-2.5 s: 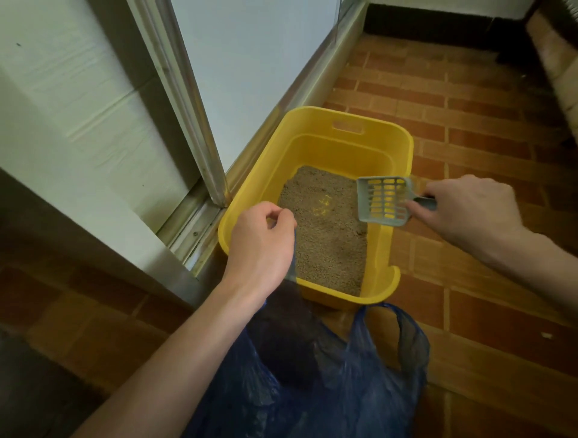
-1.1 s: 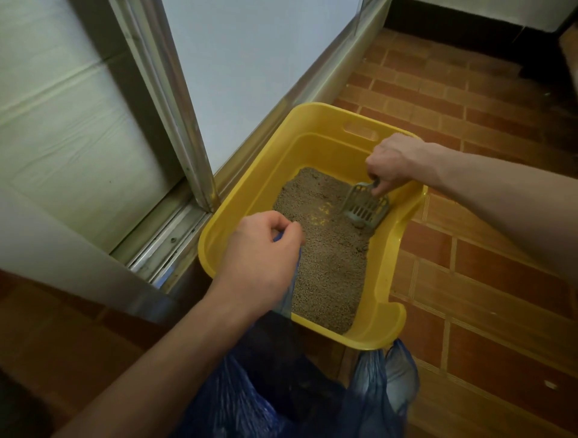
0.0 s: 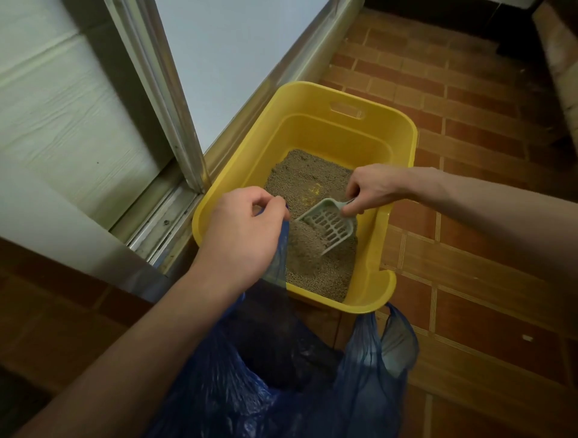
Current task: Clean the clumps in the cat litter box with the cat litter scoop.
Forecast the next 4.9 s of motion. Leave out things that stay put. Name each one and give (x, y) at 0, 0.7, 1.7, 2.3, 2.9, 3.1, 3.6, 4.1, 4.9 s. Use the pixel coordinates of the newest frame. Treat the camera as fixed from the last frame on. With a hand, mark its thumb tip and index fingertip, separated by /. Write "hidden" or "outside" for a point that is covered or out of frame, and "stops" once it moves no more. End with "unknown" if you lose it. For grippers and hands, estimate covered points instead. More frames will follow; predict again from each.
pale green slotted litter scoop: (332, 221) (351, 232) (388, 241) (441, 307) (403, 347) (378, 365) (346, 373) (348, 359) (341, 359)
blue plastic bag: (284, 366) (289, 379) (297, 423) outside outside outside outside outside outside
left hand: (279, 200)/(291, 217) (280, 203)/(292, 221) (315, 212)/(327, 232) (366, 221)/(380, 244) (384, 224)/(394, 246) (378, 226)/(388, 246) (378, 225)/(390, 246) (364, 225)/(376, 249) (354, 216)/(367, 239)
right hand: (339, 211)/(362, 214) (364, 229)/(387, 247) (406, 241)/(417, 274) (485, 331)/(462, 354) (443, 379)/(430, 400) (410, 393)/(409, 428) (378, 408)/(390, 403) (391, 392)/(392, 379) (381, 388)/(383, 376)

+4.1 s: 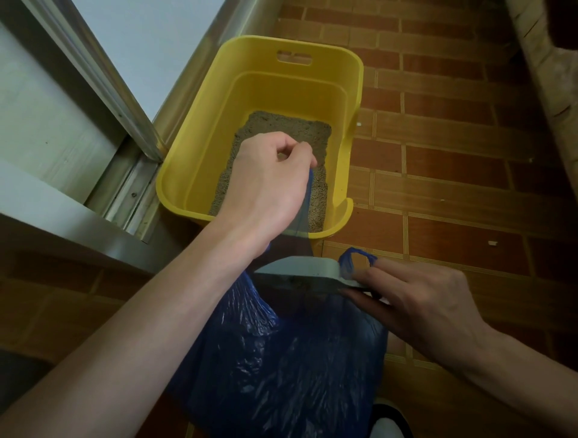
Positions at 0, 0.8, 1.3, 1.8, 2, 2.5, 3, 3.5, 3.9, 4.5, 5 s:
pale green slotted litter scoop: (314, 275) (307, 274) (296, 279) (375, 162) (356, 137) (279, 129) (286, 157) (295, 136) (284, 95) (268, 110) (260, 128)
blue plastic bag: (284, 352) (277, 359) (273, 359) (262, 332) (258, 326) (243, 294) (247, 289) (246, 278) (243, 269) (241, 267) (243, 275)
left hand: (302, 149)/(316, 169) (291, 143)/(305, 161) (287, 140)/(302, 159) (231, 149)/(242, 170) (214, 157)/(222, 180) (186, 171)/(196, 189) (194, 173)/(202, 193) (204, 168)/(214, 190) (206, 163)/(214, 184) (217, 163)/(225, 183) (212, 164)/(220, 183)
right hand: (351, 290)/(356, 284) (340, 288)/(346, 282) (326, 294)/(338, 296) (395, 179)/(409, 185) (367, 137)/(390, 148) (287, 124)/(304, 134) (294, 147)/(309, 151) (303, 131)/(323, 139) (299, 91)/(304, 102) (274, 111)/(288, 122) (269, 132)/(277, 142)

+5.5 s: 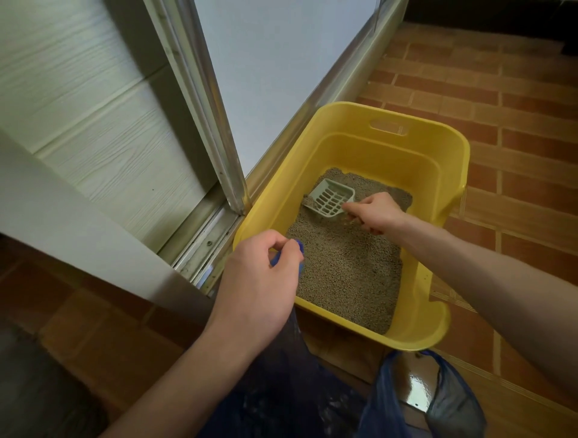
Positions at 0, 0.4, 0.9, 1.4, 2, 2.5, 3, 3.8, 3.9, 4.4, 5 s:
pale green slotted litter scoop: (335, 200) (334, 202) (336, 203) (353, 225) (367, 317) (297, 418) (284, 425) (380, 292) (370, 281) (350, 282) (356, 287)
blue plastic bag: (316, 397) (312, 403) (308, 415) (320, 431) outside outside outside outside outside outside outside
left hand: (296, 241)/(303, 262) (298, 240)/(305, 262) (293, 243)/(302, 266) (300, 243)/(310, 266) (285, 239)/(300, 255) (284, 241)/(299, 253) (282, 247)/(298, 259) (273, 240)/(288, 255) (274, 242)/(290, 257) (277, 243)/(293, 258) (288, 249)/(307, 264)
right hand: (343, 207)/(347, 220) (343, 205)/(349, 221) (349, 209)/(351, 229) (367, 228)/(377, 256) (406, 318)/(418, 345) (343, 427)/(373, 426) (334, 420)/(351, 419) (410, 280)/(411, 310) (391, 270)/(399, 301) (370, 287)/(366, 291) (367, 268)/(379, 274)

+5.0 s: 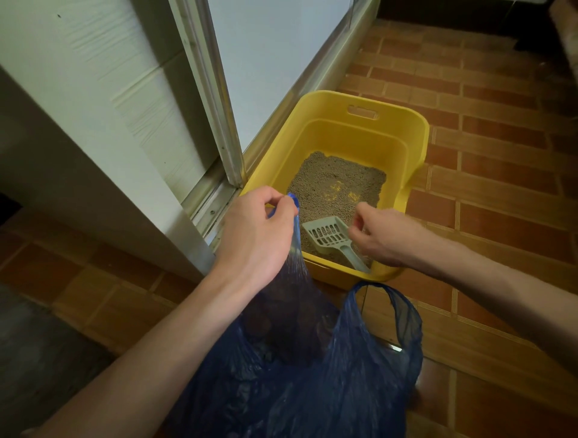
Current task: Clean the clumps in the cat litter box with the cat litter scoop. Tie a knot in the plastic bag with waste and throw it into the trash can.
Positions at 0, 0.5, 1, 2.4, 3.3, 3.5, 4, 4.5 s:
blue plastic bag: (298, 366) (299, 370) (295, 374) (394, 402) (422, 342) (485, 390) (455, 377) (410, 362)
left hand: (284, 200)/(298, 211) (290, 199)/(302, 213) (299, 198)/(302, 218) (303, 253)/(306, 173) (349, 198)/(367, 219) (467, 300)/(494, 224) (481, 212)/(472, 277) (389, 203)/(448, 247)
right hand: (347, 224)/(357, 229) (357, 282)/(351, 266) (376, 320)/(363, 307) (339, 188)/(349, 189) outside/(525, 117) (551, 69)/(437, 131) (531, 53)/(433, 120) (507, 229)/(490, 241)

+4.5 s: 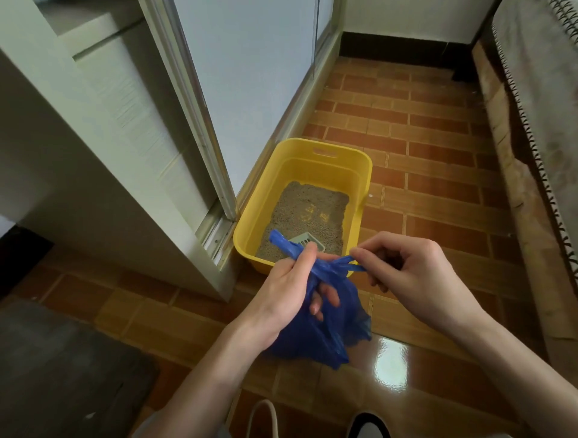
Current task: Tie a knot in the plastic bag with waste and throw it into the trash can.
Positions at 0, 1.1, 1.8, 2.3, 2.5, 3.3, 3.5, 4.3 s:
blue plastic bag: (323, 316) (333, 325) (325, 325) (319, 332) (318, 331) (317, 336) stops
left hand: (315, 243)/(345, 262) (329, 301)/(335, 276) (295, 284)/(291, 276) (275, 287)/(259, 311) (265, 293)/(249, 320) (244, 321)/(235, 334) (240, 323)/(230, 332) (255, 295)/(263, 310)
right hand: (357, 255)/(353, 260) (331, 260)/(318, 272) (350, 265)/(345, 263) (362, 266)/(359, 280) (379, 267)/(381, 279) (407, 290)/(404, 293) (407, 295)/(405, 299) (410, 292)/(404, 297)

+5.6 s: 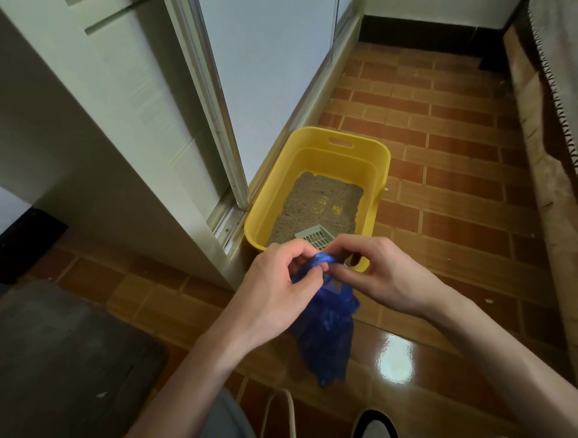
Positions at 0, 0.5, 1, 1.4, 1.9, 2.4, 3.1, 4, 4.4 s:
blue plastic bag: (325, 321) (326, 307) (369, 257) hidden hidden hidden hidden hidden hidden
left hand: (322, 266)/(329, 265) (301, 257)/(299, 251) (324, 203)/(324, 202) unknown
right hand: (328, 267)/(321, 264) (338, 255)/(335, 251) (391, 204)/(396, 192) unknown

